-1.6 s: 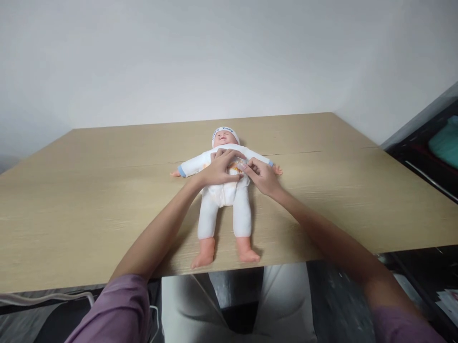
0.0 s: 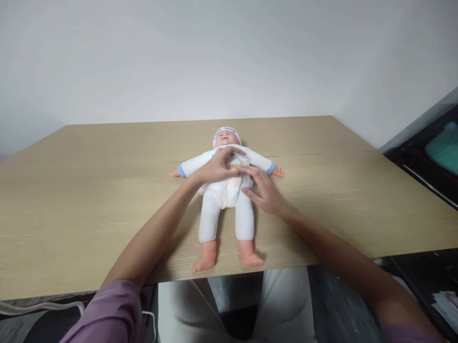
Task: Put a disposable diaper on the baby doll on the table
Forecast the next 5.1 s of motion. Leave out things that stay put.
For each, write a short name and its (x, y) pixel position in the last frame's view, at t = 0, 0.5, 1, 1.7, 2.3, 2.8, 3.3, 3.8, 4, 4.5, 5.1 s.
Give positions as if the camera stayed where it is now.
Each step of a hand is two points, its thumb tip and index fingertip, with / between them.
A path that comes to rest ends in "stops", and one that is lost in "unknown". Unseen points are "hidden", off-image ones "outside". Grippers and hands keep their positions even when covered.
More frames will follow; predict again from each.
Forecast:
left hand: (243, 173)/(244, 156) (194, 181)/(189, 182) (191, 177)/(181, 188) (210, 165)/(209, 164) (216, 210)/(218, 209) (228, 201)/(212, 205) (222, 201)/(217, 203) (219, 195)/(206, 190) (222, 198)/(213, 193) (219, 193)/(217, 196) (220, 194)/(217, 197)
right hand: (243, 191)/(239, 171) (243, 192)/(236, 169) (208, 175)/(206, 175) (214, 167)/(208, 159) (222, 207)/(223, 202) (234, 202)/(234, 200) (231, 212)/(229, 201) (239, 193)/(246, 190) (238, 195)/(242, 195) (237, 194)/(243, 195) (236, 198)/(241, 196)

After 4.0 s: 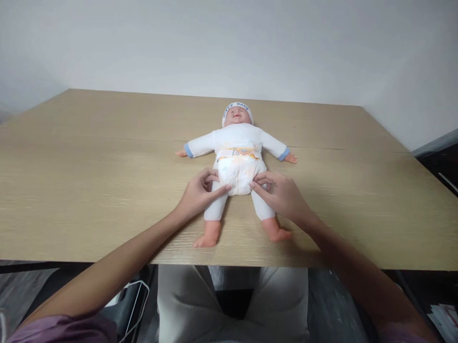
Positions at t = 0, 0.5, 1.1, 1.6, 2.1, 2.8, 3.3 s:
left hand: (232, 186)/(222, 179) (229, 180)/(226, 183) (230, 181)/(226, 184) (229, 182)/(226, 184) (227, 179)/(226, 182) (208, 174)/(206, 167) (214, 150)/(205, 145)
right hand: (250, 184)/(253, 185) (248, 183)/(254, 185) (247, 187)/(253, 186) (246, 186)/(252, 189) (248, 182)/(255, 188) (278, 173)/(282, 164) (266, 149)/(267, 143)

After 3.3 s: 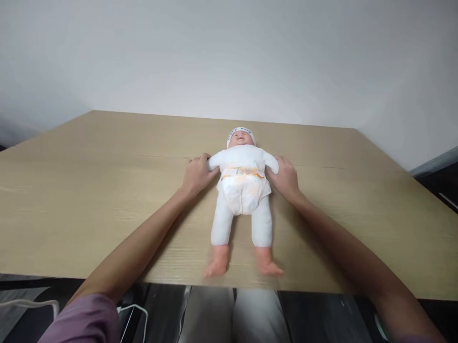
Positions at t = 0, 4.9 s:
baby doll in white outfit: (242, 181) outside
white disposable diaper: (243, 190) outside

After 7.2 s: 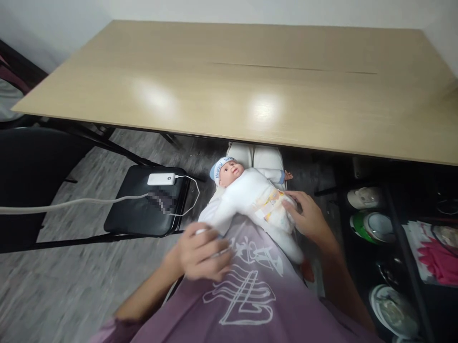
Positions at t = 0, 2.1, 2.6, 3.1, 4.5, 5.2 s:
baby doll in white outfit: (260, 199) (260, 200) (249, 200) (249, 206) stops
white disposable diaper: (278, 210) (306, 243) (291, 201) (280, 169) (272, 160) (276, 158)
left hand: (230, 256)/(228, 243) (306, 213)/(316, 204) (303, 207)/(312, 197) (293, 217)/(304, 210) (283, 227)/(291, 224) (280, 227)/(290, 222)
right hand: (285, 201)/(283, 194) (291, 228)/(287, 229) unknown

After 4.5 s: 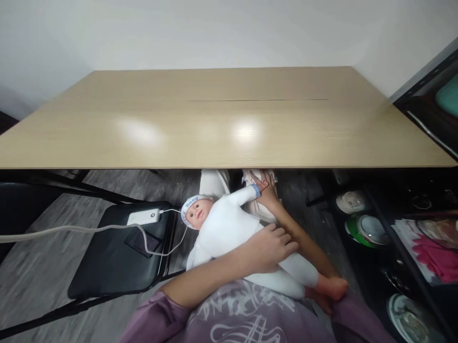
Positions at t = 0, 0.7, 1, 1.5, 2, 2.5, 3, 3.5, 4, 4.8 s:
baby doll in white outfit: (242, 242) (241, 239) (242, 242) (245, 248) (269, 222) (259, 179) (249, 144) (243, 119) (241, 102) (240, 97)
left hand: (282, 255)/(289, 250) (279, 256)/(288, 248) (284, 257)/(292, 249) (211, 255)/(198, 237) (224, 209)/(222, 198) (219, 160)/(217, 150) (219, 132)/(208, 129) (217, 111)/(206, 108) (218, 98)/(206, 96) (206, 98)/(201, 92)
right hand: (250, 191)/(250, 174) (263, 194)/(268, 174) (244, 204)/(235, 192) (248, 208)/(242, 202) (290, 179)/(290, 178) (287, 155)/(289, 151) (273, 129)/(279, 129) (264, 108)/(269, 106) (260, 96)/(266, 93) (273, 97)/(275, 88)

